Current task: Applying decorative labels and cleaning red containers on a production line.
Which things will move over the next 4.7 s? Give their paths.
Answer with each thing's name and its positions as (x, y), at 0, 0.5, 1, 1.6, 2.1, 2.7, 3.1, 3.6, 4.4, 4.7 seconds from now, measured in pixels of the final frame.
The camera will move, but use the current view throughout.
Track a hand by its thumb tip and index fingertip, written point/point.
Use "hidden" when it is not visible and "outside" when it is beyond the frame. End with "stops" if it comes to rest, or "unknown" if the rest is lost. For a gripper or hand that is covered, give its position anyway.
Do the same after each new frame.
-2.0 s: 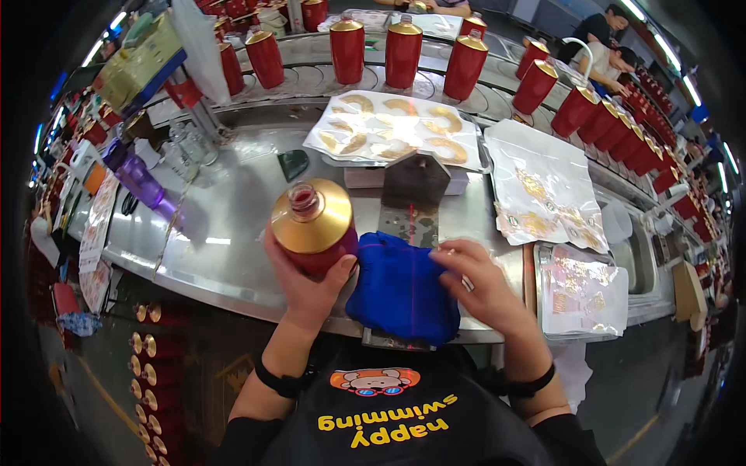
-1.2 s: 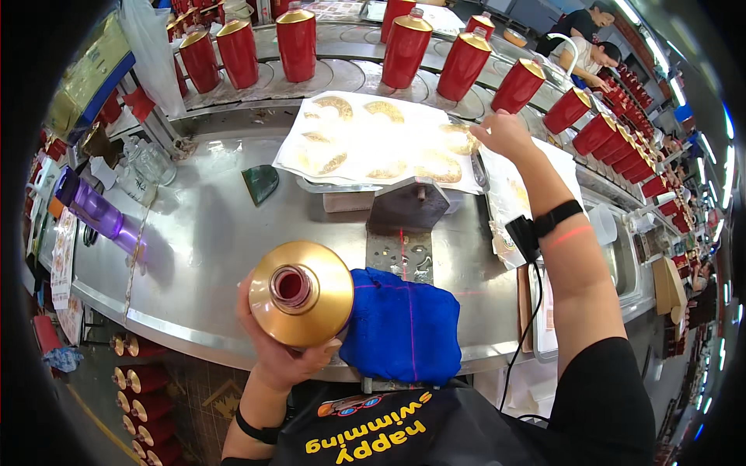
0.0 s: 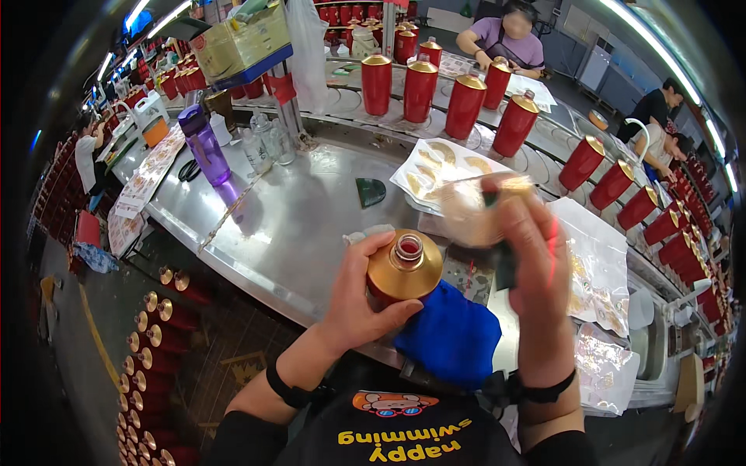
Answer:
red bottle with gold shoulder: (403, 273) (403, 271) (365, 237) (337, 214) (313, 197) (291, 184) (285, 181) (281, 178) (275, 171) (277, 171)
curved gold decal: (472, 207) (422, 248) (381, 220) (349, 202) (325, 185) (302, 174) (295, 169) (291, 167) (284, 161) (286, 161)
left hand: (417, 306)/(384, 236) (383, 268)/(389, 221) (345, 230)/(357, 193) (323, 211)/(332, 176) (295, 190)/(309, 164) (276, 176)/(290, 157) (271, 169)/(284, 154) (270, 160)/(281, 153) (267, 166)/(276, 150) (267, 167)/(278, 150)
right hand: (507, 214)/(489, 208) (427, 258)/(425, 248) (386, 231)/(391, 210) (349, 214)/(363, 187) (325, 193)/(336, 174) (303, 177)/(314, 163) (297, 172)/(308, 159) (290, 169)/(301, 157) (280, 168)/(295, 153) (284, 166)/(297, 154)

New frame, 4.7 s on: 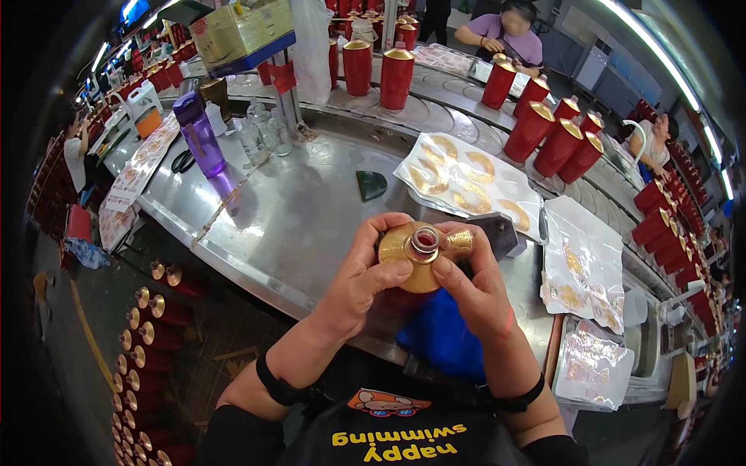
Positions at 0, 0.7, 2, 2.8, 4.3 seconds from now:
red bottle with gold shoulder: (415, 266) (416, 266) (412, 247) (402, 251) (398, 242)
curved gold decal: (437, 253) (439, 249) (437, 227) (426, 238) (417, 233)
left hand: (408, 265)/(404, 219) (393, 268)/(391, 237) (417, 296)/(428, 272) (407, 267)/(381, 213) (404, 249)/(386, 203)
right hand: (436, 263)/(442, 232) (438, 258)/(443, 229) (440, 248)/(436, 222) (431, 252)/(432, 229) (425, 230)/(427, 225)

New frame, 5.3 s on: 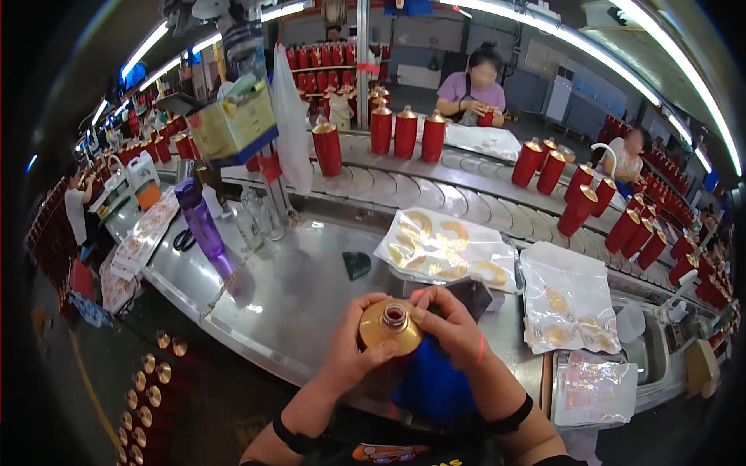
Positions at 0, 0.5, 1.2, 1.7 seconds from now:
red bottle with gold shoulder: (389, 334) (392, 340) (385, 353) (385, 350)
curved gold decal: (399, 330) (400, 337) (391, 351) (388, 347)
left hand: (395, 346)/(382, 297) (389, 355)/(383, 303) (352, 324)/(367, 301) (348, 348)/(370, 304)
right hand: (415, 313)/(420, 311) (424, 317)/(411, 303) (405, 379)/(420, 322) (399, 375)/(414, 319)

